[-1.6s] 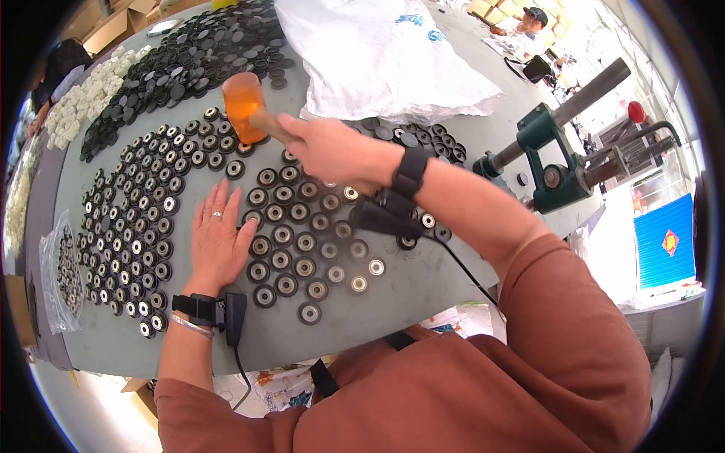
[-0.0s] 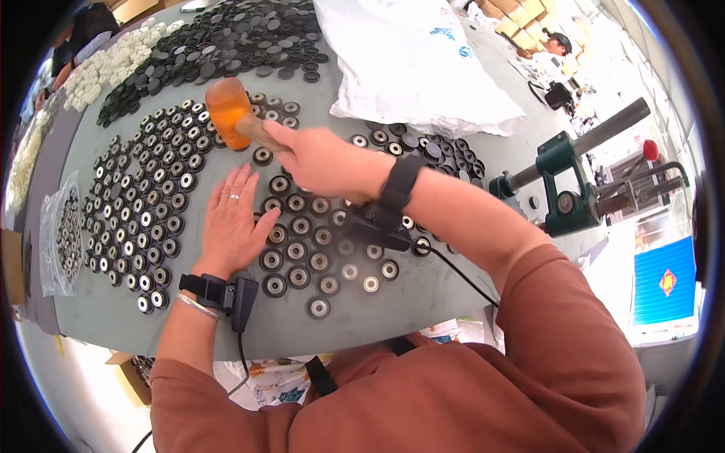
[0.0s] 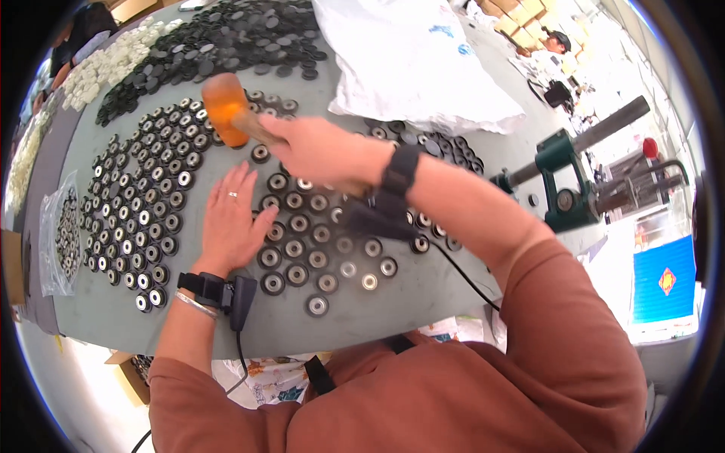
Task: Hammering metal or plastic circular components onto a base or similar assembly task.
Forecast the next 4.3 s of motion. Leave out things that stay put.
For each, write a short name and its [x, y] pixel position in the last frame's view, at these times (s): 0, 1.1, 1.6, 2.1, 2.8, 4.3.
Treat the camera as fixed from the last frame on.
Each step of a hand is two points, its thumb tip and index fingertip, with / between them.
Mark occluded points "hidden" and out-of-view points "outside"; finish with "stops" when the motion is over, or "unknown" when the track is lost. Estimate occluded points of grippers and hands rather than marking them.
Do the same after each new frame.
orange mallet with wooden handle: [252, 125] [285, 78] [283, 72] [285, 57] [243, 69] [243, 72]
right hand: [274, 147]/[261, 116] [305, 98]/[294, 75] [300, 90]/[292, 76] [300, 81]/[295, 59] [251, 88]/[251, 69] [263, 100]/[254, 68]

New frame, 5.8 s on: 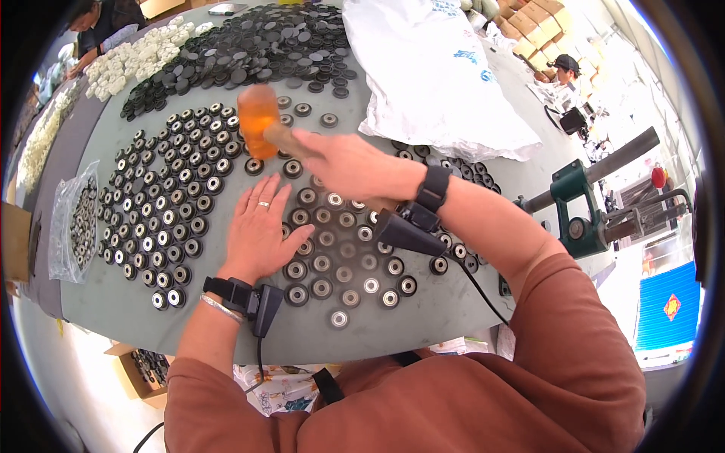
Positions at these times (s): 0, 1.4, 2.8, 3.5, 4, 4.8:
orange mallet with wooden handle: hidden [419, 133] [412, 145] [412, 144] [421, 142] [396, 158]
black wheel with metal bearing: [254, 165] [268, 160] hidden hidden hidden hidden
left hand: [306, 228]/[284, 186] [265, 160]/[260, 154] [271, 131]/[251, 108] [291, 116]/[284, 102] [338, 137]/[333, 112] [290, 216]/[268, 181]

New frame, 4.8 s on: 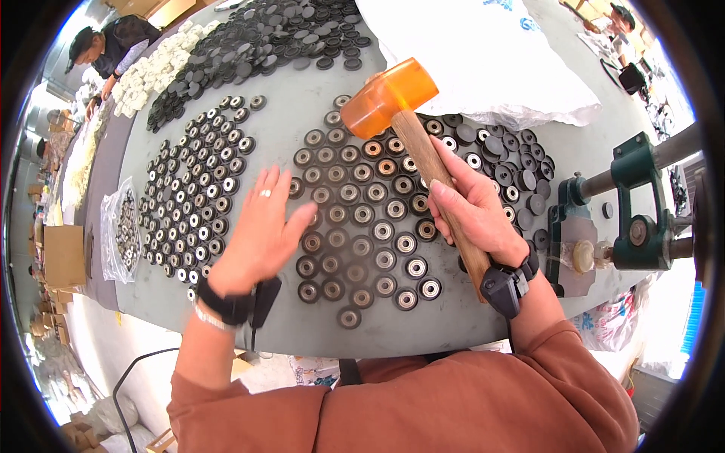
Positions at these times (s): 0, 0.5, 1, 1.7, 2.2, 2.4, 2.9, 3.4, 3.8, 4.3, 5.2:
orange mallet with wooden handle: [412, 136] [280, 80] [257, 70] [263, 115] [203, 138] [236, 169] [202, 196] [165, 220] [187, 251] [157, 288] [374, 169]
black wheel with metal bearing: hidden [209, 287] [209, 287] [209, 287] [209, 287] [209, 287] [209, 287] [209, 287] [209, 287] [209, 287] [272, 260]
left hand: [304, 209]/[282, 173] [274, 313]/[253, 275] [280, 314]/[256, 273] [279, 313]/[256, 274] [278, 312]/[255, 273] [279, 310]/[257, 271] [278, 311]/[255, 274] [279, 311]/[258, 274] [278, 311]/[259, 280] [284, 318]/[272, 297] [263, 275]/[225, 245]
right hand: [431, 189]/[433, 140] [300, 115]/[297, 72] [267, 85]/[268, 71] [285, 132]/[277, 108] [245, 169]/[231, 128] [273, 190]/[255, 156] [249, 224]/[227, 182] [223, 257]/[194, 214] [233, 275]/[207, 238] [218, 317]/[182, 281] [414, 226]/[404, 173]

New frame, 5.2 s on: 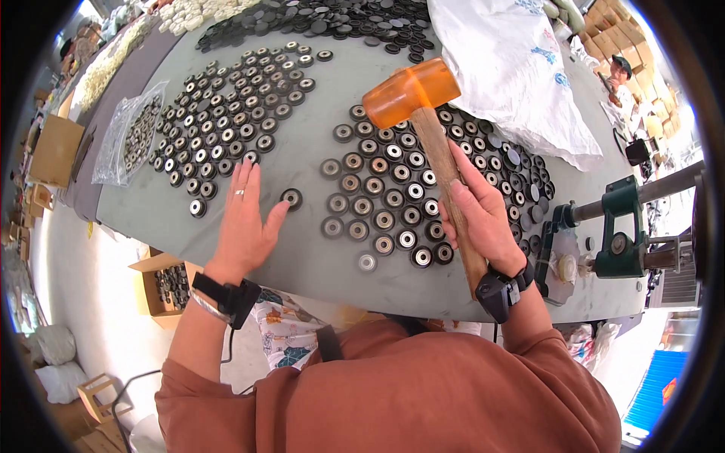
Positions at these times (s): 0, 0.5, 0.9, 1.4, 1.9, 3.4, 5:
orange mallet with wooden handle: [431, 134] [442, 141] [442, 145] [441, 147] [436, 147] [341, 31] [333, 39]
black wheel with metal bearing: [291, 198] [317, 174] hidden hidden hidden hidden hidden
left hand: [282, 207]/[253, 166] [301, 156]/[268, 126] [332, 122]/[306, 89] [367, 92]/[345, 74] [382, 110]/[376, 90] [274, 289]/[274, 228] [275, 292]/[272, 233]
right hand: [453, 187]/[450, 147] [463, 194]/[457, 159] [463, 195]/[457, 161] [461, 199]/[457, 165] [460, 197]/[455, 164] [347, 63]/[356, 52] [343, 58]/[345, 51]

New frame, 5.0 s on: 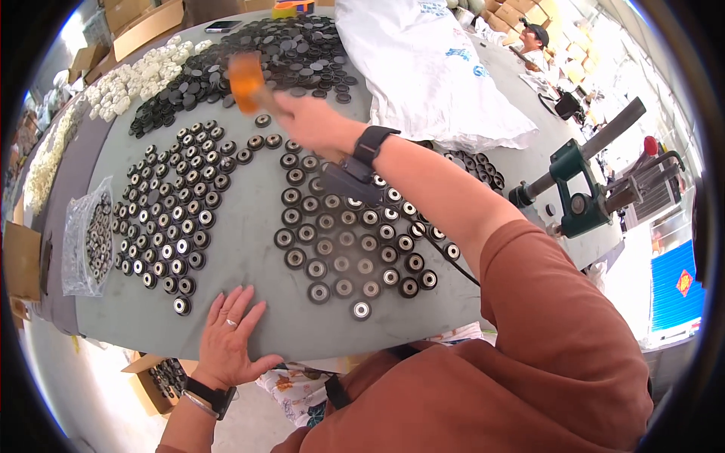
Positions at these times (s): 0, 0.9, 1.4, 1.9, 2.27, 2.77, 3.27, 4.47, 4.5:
orange mallet with wooden handle: [264, 99] [262, 120] [251, 141] [260, 127] [232, 130] [245, 105] [272, 99] [317, 123] [313, 122]
left hand: [284, 360]/[260, 306] [284, 356]/[260, 302] [284, 353]/[261, 300] [284, 350]/[262, 297] [286, 353]/[263, 300] [279, 337]/[259, 292] [228, 166]/[218, 145] [247, 213]/[229, 185] [240, 215]/[219, 187]
right hand: [278, 117]/[277, 108] [278, 133]/[269, 113] [271, 154]/[263, 132] [283, 144]/[273, 127] [249, 145]/[250, 133] [266, 126]/[260, 104] [300, 115]/[288, 99] [361, 157]/[344, 122] [356, 158]/[341, 121]

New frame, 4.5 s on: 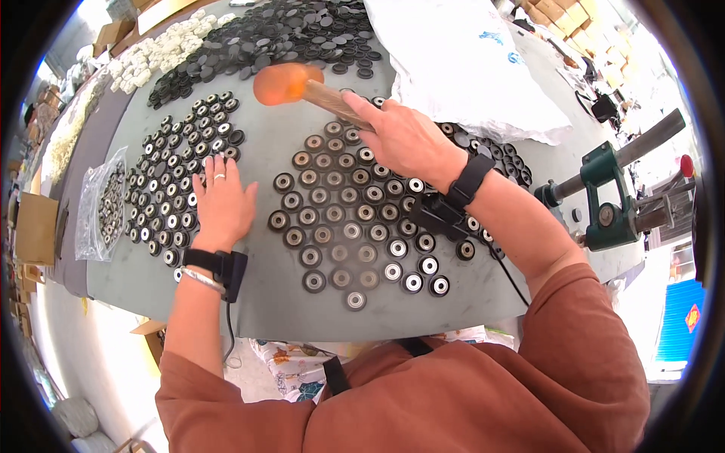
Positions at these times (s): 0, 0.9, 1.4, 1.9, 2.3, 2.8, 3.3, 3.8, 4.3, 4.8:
orange mallet with wooden handle: [322, 95] [365, 115] [363, 115] [363, 115] [365, 117] [397, 97] [450, 133] [452, 120] [325, 86] [221, 107]
left hand: [246, 188]/[227, 160] [217, 134]/[216, 123] [229, 135]/[229, 127] [231, 141]/[230, 129] [235, 140]/[235, 132] [321, 214]/[311, 147] [424, 280]/[401, 215] [407, 273]/[363, 213] [257, 289]/[226, 249] [263, 291]/[230, 249]
right hand: [367, 136]/[352, 95] [382, 160]/[378, 131] [380, 159]/[372, 135] [379, 159]/[373, 135] [378, 155]/[370, 134] [405, 116]/[389, 114] [451, 116]/[427, 112] [456, 145]/[433, 119] [357, 158]/[353, 87] [266, 153]/[258, 116]

